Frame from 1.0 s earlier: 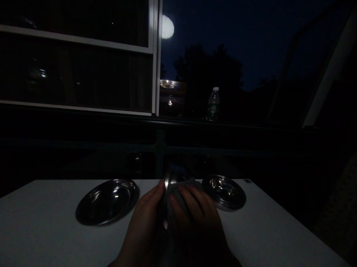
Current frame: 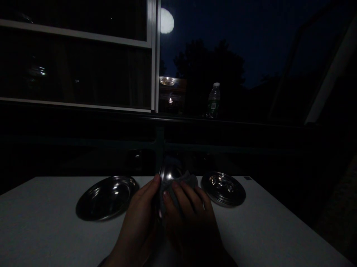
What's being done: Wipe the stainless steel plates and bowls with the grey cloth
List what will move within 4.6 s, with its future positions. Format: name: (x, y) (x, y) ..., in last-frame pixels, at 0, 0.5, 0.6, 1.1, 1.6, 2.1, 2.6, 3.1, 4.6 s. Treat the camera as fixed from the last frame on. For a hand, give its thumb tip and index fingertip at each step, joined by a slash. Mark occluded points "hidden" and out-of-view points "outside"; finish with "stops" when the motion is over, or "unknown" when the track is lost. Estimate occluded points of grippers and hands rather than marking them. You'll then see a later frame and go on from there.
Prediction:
stainless steel bowl: (172, 180) (170, 181) (172, 182) (175, 181) (180, 180) (172, 184) (146, 176) (149, 182) (165, 178)
grey cloth: (180, 185) (178, 187) (178, 188) (181, 188) (185, 186) (177, 189) (154, 181) (157, 186) (170, 182)
left hand: (164, 176)/(168, 176) (165, 177)/(172, 179) (167, 178)/(173, 181) (163, 174)/(169, 180) (165, 178)/(166, 199) (163, 178)/(166, 188) (135, 173)/(141, 180) (137, 174)/(144, 183) (152, 184)/(153, 201)
right hand: (167, 213)/(164, 195) (170, 211)/(166, 194) (171, 211)/(167, 193) (167, 217)/(160, 204) (172, 211)/(167, 197) (168, 212)/(163, 197) (146, 202)/(139, 189) (154, 208)/(147, 195) (161, 203)/(157, 189)

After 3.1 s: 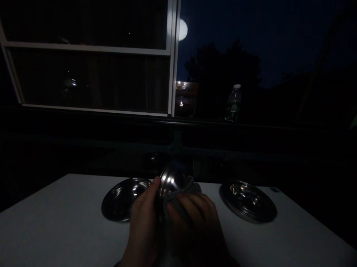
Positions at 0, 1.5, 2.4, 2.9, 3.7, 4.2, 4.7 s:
stainless steel bowl: (173, 187) (189, 184) (189, 185) (189, 187) (187, 184) (186, 184) (181, 185)
grey cloth: (182, 192) (195, 189) (196, 190) (192, 193) (195, 188) (194, 188) (190, 190)
left hand: (162, 178)/(168, 188) (177, 189)/(178, 207) (181, 192)/(181, 209) (185, 194)/(184, 211) (184, 192)/(186, 198) (179, 188)/(185, 189) (173, 185)/(180, 191)
right hand: (181, 216)/(173, 201) (188, 212)/(181, 195) (191, 210)/(183, 194) (195, 206)/(189, 190) (190, 212)/(183, 193) (186, 216)/(179, 197) (182, 218)/(175, 199)

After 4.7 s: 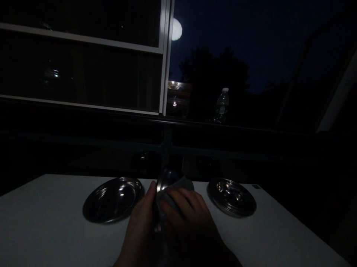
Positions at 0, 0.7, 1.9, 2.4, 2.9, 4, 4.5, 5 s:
stainless steel bowl: (168, 184) (173, 184) (173, 182) (176, 182) (180, 183) (174, 207) (171, 188) (165, 187)
grey cloth: (176, 188) (180, 188) (180, 188) (182, 188) (184, 188) (182, 196) (182, 189) (174, 192)
left hand: (159, 184)/(167, 190) (161, 187)/(165, 207) (164, 188)/(166, 205) (168, 191)/(172, 206) (169, 194)/(171, 208) (173, 197)/(172, 217) (166, 192)/(170, 197) (156, 186)/(161, 194)
right hand: (166, 216)/(160, 198) (172, 215)/(166, 200) (168, 217)/(162, 200) (173, 214)/(166, 199) (173, 214)/(166, 201) (184, 205)/(178, 191) (167, 218)/(161, 202) (160, 224)/(153, 207)

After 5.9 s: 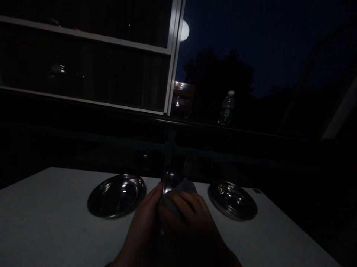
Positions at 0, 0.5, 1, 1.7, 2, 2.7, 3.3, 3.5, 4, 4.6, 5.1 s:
stainless steel bowl: (172, 185) (172, 191) (173, 198) (172, 194) (175, 188) (178, 207) (168, 189) (165, 189) (180, 205) (178, 202) (173, 184)
grey cloth: (180, 191) (180, 195) (185, 194) (182, 193) (185, 191) (191, 196) (177, 193) (174, 194) (195, 199) (187, 194) (176, 196)
right hand: (168, 219)/(162, 205) (175, 212)/(171, 194) (180, 211)/(175, 192) (179, 212)/(174, 196) (175, 216)/(168, 203) (193, 199)/(188, 183) (161, 224)/(155, 209) (159, 230)/(152, 214) (199, 194)/(194, 176) (187, 207)/(181, 187) (169, 220)/(163, 206)

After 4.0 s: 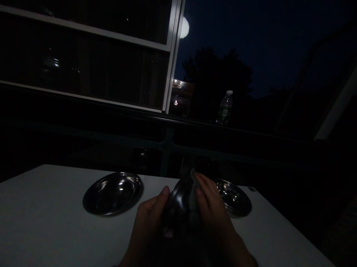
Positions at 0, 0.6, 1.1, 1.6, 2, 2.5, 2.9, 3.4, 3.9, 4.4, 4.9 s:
stainless steel bowl: (178, 202) (176, 200) (171, 182) (173, 181) (176, 182) (177, 187) (176, 189) (175, 194) (175, 201) (178, 186) (178, 187)
grey cloth: (192, 197) (184, 192) (174, 193) (176, 195) (184, 195) (194, 193) (192, 193) (194, 192) (195, 188) (188, 189) (190, 189)
left hand: (172, 187)/(170, 213) (177, 189)/(180, 208) (162, 179)/(171, 187) (159, 180)/(169, 182) (159, 180)/(171, 181) (161, 185)/(170, 192) (162, 186)/(169, 191) (156, 210)/(149, 196) (166, 192)/(170, 206) (161, 184)/(169, 202) (162, 184)/(168, 202)
right hand: (196, 192)/(191, 175) (185, 205)/(179, 185) (167, 217)/(161, 203) (168, 218)/(163, 204) (177, 218)/(172, 201) (185, 213)/(181, 196) (190, 206)/(189, 183) (193, 201)/(190, 179) (193, 205)/(186, 186) (172, 220)/(165, 205) (170, 223)/(163, 205)

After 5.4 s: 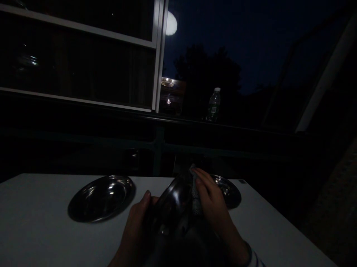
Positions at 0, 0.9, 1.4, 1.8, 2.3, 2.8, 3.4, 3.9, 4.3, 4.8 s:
stainless steel bowl: (166, 191) (165, 201) (168, 204) (164, 185) (168, 184) (169, 193) (172, 205) (172, 204) (161, 205) (161, 206)
grey cloth: (195, 193) (184, 185) (183, 188) (174, 190) (179, 187) (179, 189) (188, 190) (193, 194) (186, 186) (186, 186)
right hand: (196, 181)/(190, 170) (181, 205)/(174, 191) (183, 202)/(176, 186) (156, 225)/(152, 210) (168, 218)/(162, 203) (175, 207)/(171, 188) (190, 193)/(185, 178) (195, 189)/(190, 175) (171, 214)/(166, 195) (174, 211)/(167, 195)

